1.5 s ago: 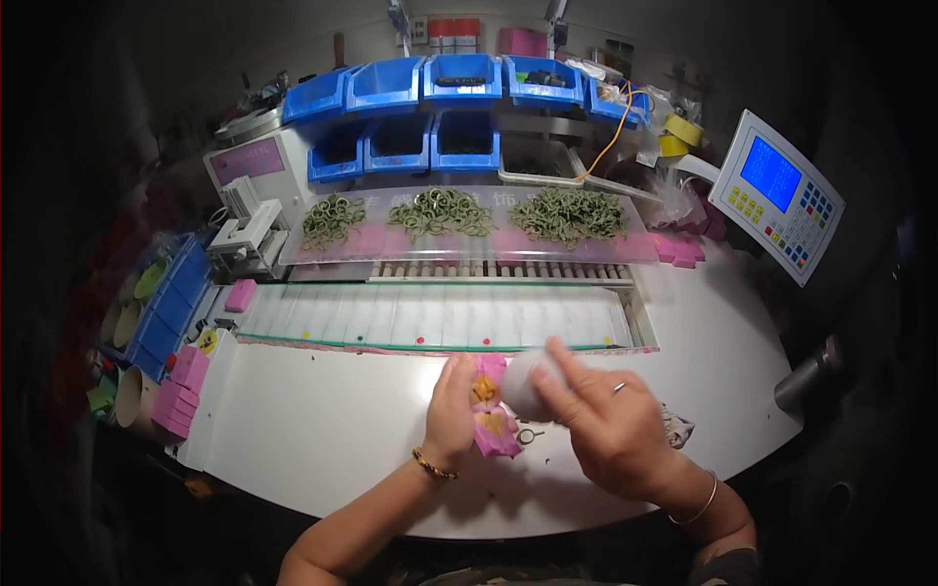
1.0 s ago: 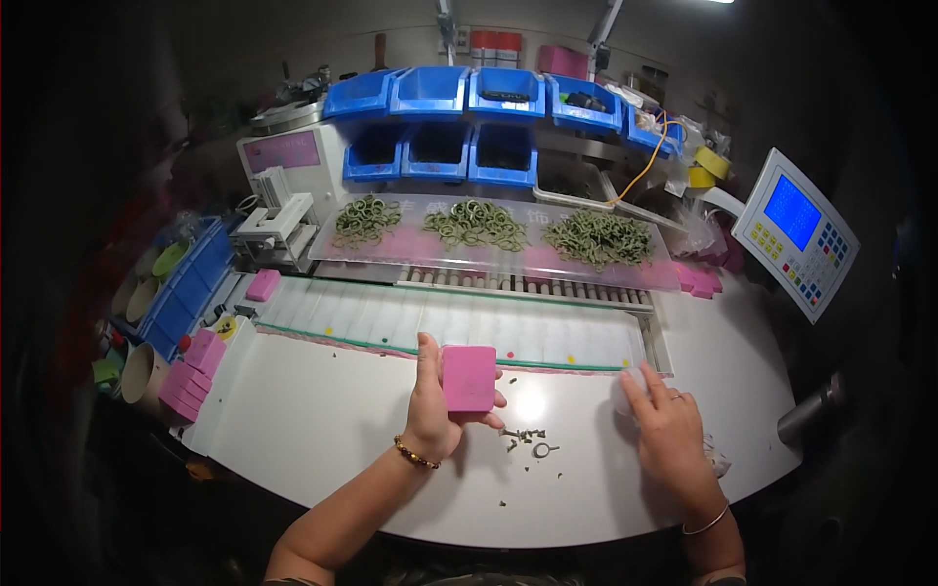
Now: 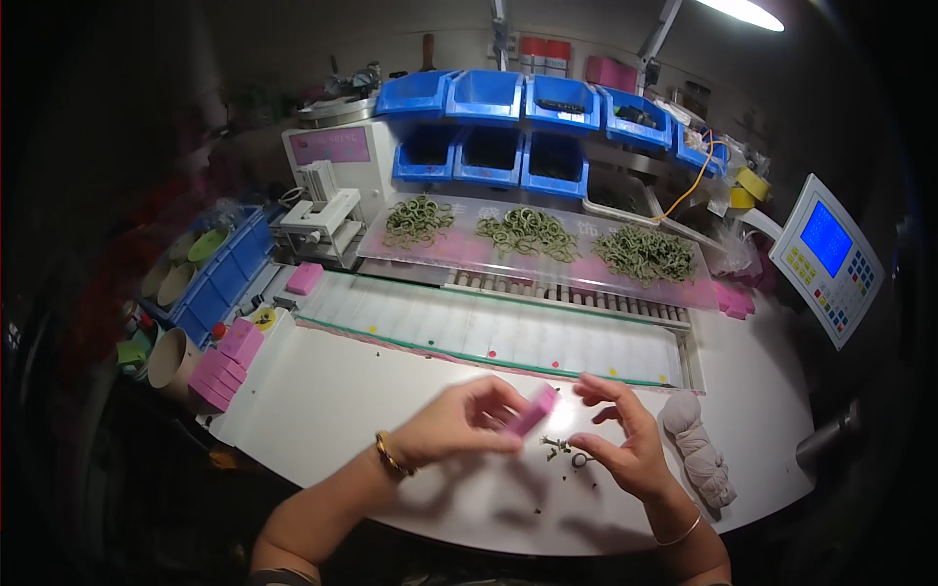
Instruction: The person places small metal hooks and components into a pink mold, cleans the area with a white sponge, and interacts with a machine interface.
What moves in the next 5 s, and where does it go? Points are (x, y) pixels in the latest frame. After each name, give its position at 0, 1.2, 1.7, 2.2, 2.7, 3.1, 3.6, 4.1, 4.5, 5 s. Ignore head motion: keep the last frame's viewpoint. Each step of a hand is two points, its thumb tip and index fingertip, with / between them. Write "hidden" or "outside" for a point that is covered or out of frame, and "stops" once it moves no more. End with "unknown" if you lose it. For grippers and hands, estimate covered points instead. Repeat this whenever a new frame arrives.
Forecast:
pink rubber mold: (533, 412) (384, 292) stops
small green wax scraps: (567, 453) (490, 450) (464, 458) (464, 458) (464, 458) (461, 467) hidden hidden hidden hidden
left hand: (511, 440)/(516, 402) (437, 574)/(446, 563) (429, 558)/(426, 548) (430, 566)/(430, 556) (433, 571)/(431, 556) (429, 572)/(427, 559) (420, 575)/(417, 562) (419, 553)/(424, 544) (551, 429)/(561, 396) (665, 318)/(658, 296)
right hand: (574, 458)/(588, 390) (473, 477)/(465, 397) (407, 427)/(400, 364) (372, 439)/(358, 390) (556, 550)/(545, 466) (486, 511)/(487, 432) (357, 560)/(311, 518) (617, 414)/(608, 373) (725, 368)/(740, 350) (731, 311)/(751, 302)

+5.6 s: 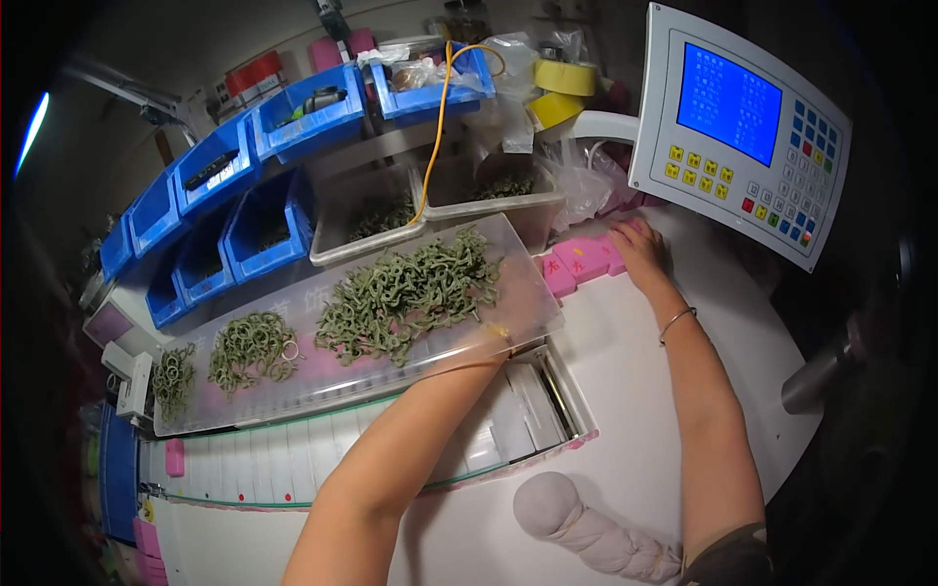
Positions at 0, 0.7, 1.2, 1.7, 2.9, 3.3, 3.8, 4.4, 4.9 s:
pink rubber mold with yellow cavity: (617, 251) (662, 367) (471, 499) (379, 519) (353, 540) (362, 561) outside (340, 569) outside
pink rubber mold with blue cavity: (586, 259) (630, 383) (398, 516) (317, 556) (246, 584) stops
pink mold with red and yellow marks: (555, 272) (603, 406) (360, 526) (278, 542) stops
pink mold with red and yellow marks: hidden (510, 417) (344, 505) (210, 543) stops
green wax hook piece: hidden hidden hidden hidden (369, 534) (366, 562) (333, 562) outside (361, 554)
left hand: (562, 307)/(541, 269) (590, 447)/(580, 401) (365, 560)/(352, 514) (286, 545)/(261, 513) (376, 570)/(335, 506) (335, 584)/(332, 538) (305, 523)/(339, 538) (299, 512)/(330, 521) (353, 566)/(370, 555)
right hand: (617, 238)/(623, 225) (667, 335)/(675, 321) (491, 498)/(502, 433) (403, 544)/(369, 483) (381, 535)/(368, 500) (389, 547)/(350, 526) outside/(303, 552) outside (378, 580)/outside

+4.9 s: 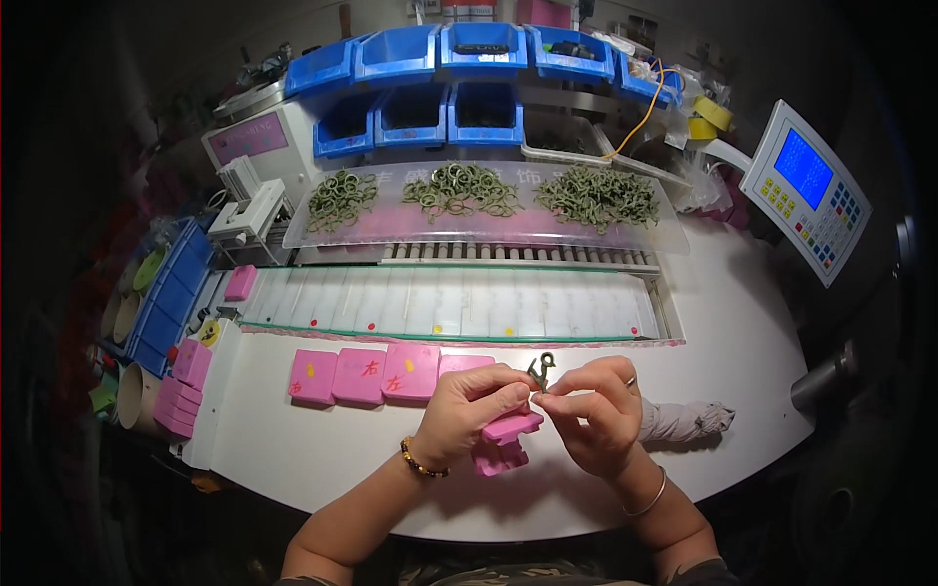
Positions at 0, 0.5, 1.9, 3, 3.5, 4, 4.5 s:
green wax hook piece: (541, 371) (523, 375) (543, 385) (524, 373) (529, 380) (533, 386) (562, 340)
left hand: (520, 389)/(534, 382) (517, 395)/(525, 395) (521, 398)/(525, 392) (520, 393)/(509, 396) (519, 398)/(506, 398) (517, 396)/(511, 396) (516, 394)/(511, 382)
right hand: (544, 402)/(549, 403) (533, 406)/(540, 400) (547, 391)/(545, 378) (547, 376)/(541, 359) (545, 381)/(540, 363) (543, 392)/(536, 368) (570, 340)/(566, 332)

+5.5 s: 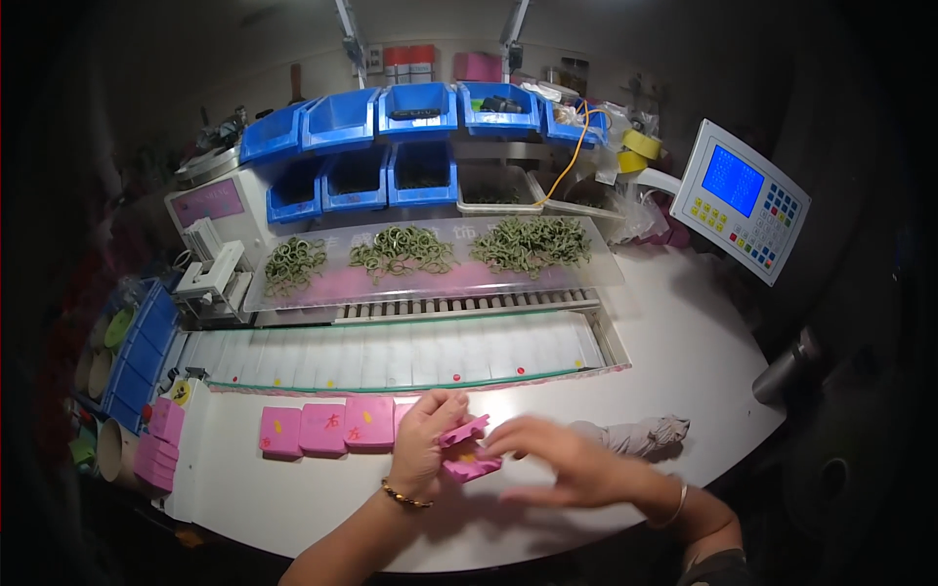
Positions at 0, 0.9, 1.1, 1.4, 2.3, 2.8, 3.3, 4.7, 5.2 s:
white cloth powder pouch: (630, 439) (614, 442) (615, 444) (577, 427) (614, 419) (624, 428) stops
pink rubber mold with yellow cavity: (469, 448) (475, 436) (495, 447) (491, 450) (420, 410) (470, 449) (415, 413) (213, 346) (213, 346)
pink rubber mold with blue cavity: (405, 418) (405, 418) (405, 418) (405, 418) (405, 418) (405, 418) (405, 418) (466, 485) (473, 486)
left hand: (461, 396)/(465, 406) (451, 375)/(482, 399) (471, 388)/(499, 414) (461, 396)/(483, 408) (390, 365)/(435, 380) (483, 453)/(474, 435) (413, 440)/(408, 401) (470, 495)/(479, 471) (447, 449)/(461, 456)
right hand: (519, 463)/(504, 429) (606, 460)/(597, 417) (618, 461)/(602, 420) (589, 448)/(569, 415) (611, 427)/(597, 387) (489, 460)/(495, 434) (464, 438)/(461, 375) (492, 494)/(488, 484) (497, 532)/(511, 528)

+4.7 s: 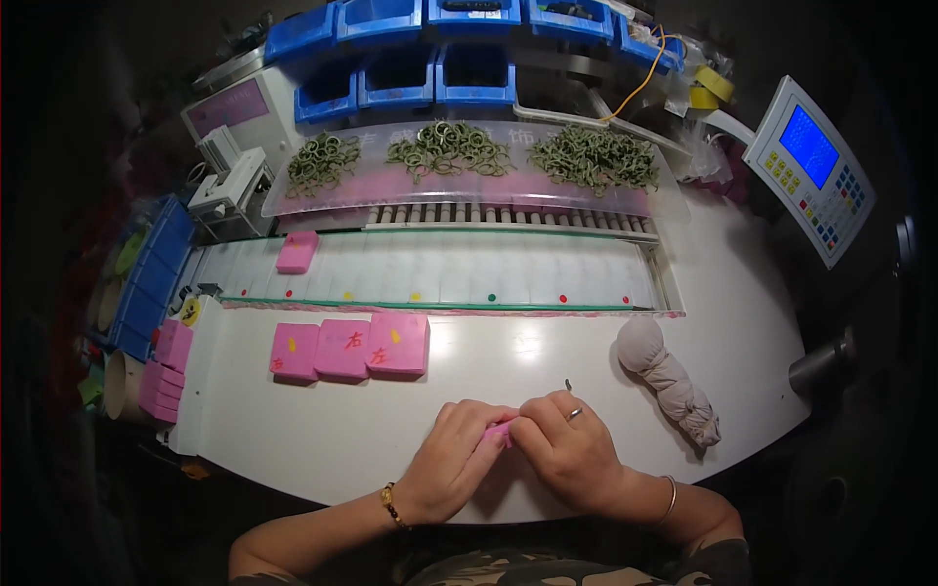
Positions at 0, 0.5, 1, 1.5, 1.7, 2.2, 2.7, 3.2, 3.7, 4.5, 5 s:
pink rubber mold with blue cavity: (500, 434) (505, 433) (497, 439) (501, 434) (502, 431) (519, 406) (515, 423) stops
green wax ring cluster: hidden (498, 406) (493, 426) (493, 428) (497, 448) (553, 326) (503, 350) (499, 359) (509, 369) (534, 336) (530, 334)
left hand: (499, 442)/(510, 413) (477, 384)/(491, 392) (481, 401)/(493, 398) (479, 383)/(493, 388) (475, 379)/(488, 383) (523, 431)/(525, 411) (511, 353)/(516, 350) (514, 367)/(515, 362) (522, 375)/(523, 362) (523, 371)/(514, 337) (514, 361)/(508, 349)
right hand: (523, 442)/(520, 430) (521, 485)/(537, 482) (515, 431)/(505, 405) (509, 439)/(509, 429) (515, 456)/(509, 444) (577, 320)/(571, 320) (539, 352)/(537, 343) (535, 373)/(539, 366) (552, 357)/(553, 389) (551, 348)/(553, 350) (548, 348)/(549, 348)

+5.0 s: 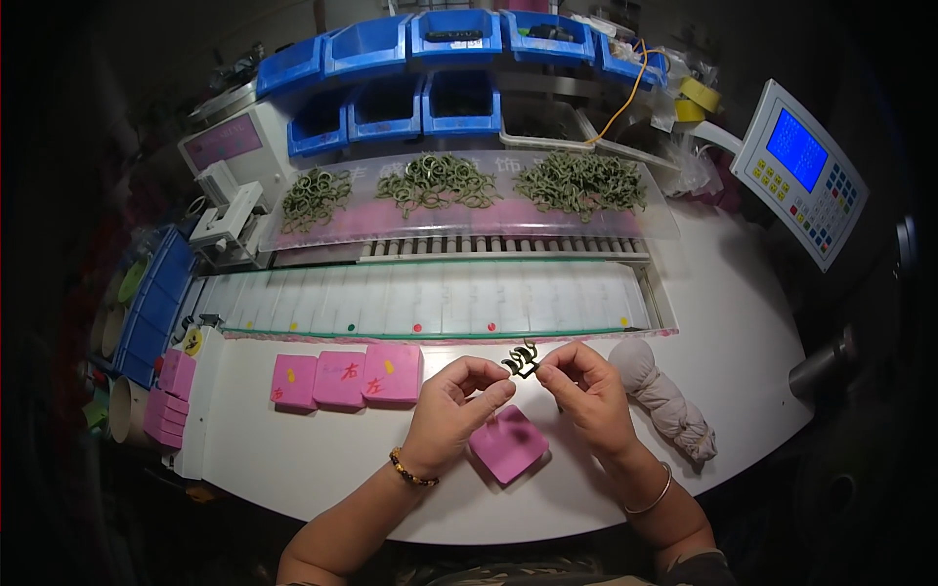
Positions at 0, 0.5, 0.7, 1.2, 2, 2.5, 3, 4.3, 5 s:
white cloth powder pouch: (663, 400) (663, 400) (663, 400) (663, 400) (663, 400) (663, 400) (663, 400) (573, 442) (660, 413)
green wax ring cluster: (522, 359) (526, 353) (527, 350) (565, 107) hidden hidden hidden hidden hidden
left hand: (507, 385)/(501, 374) (502, 381)/(498, 370) (501, 380)/(497, 367) (488, 372)/(485, 363) (523, 459)/(508, 434) (488, 406)/(486, 385) (514, 499)/(496, 385) (514, 496)/(476, 372) (501, 445)/(475, 376)
right hand: (539, 372)/(541, 372) (545, 371)/(549, 367) (548, 366)/(553, 361) (599, 131)/(601, 120) (544, 494)/(534, 451) (540, 500)/(535, 488) (558, 491)/(551, 464) (583, 460)/(533, 434) (605, 424)/(595, 373)

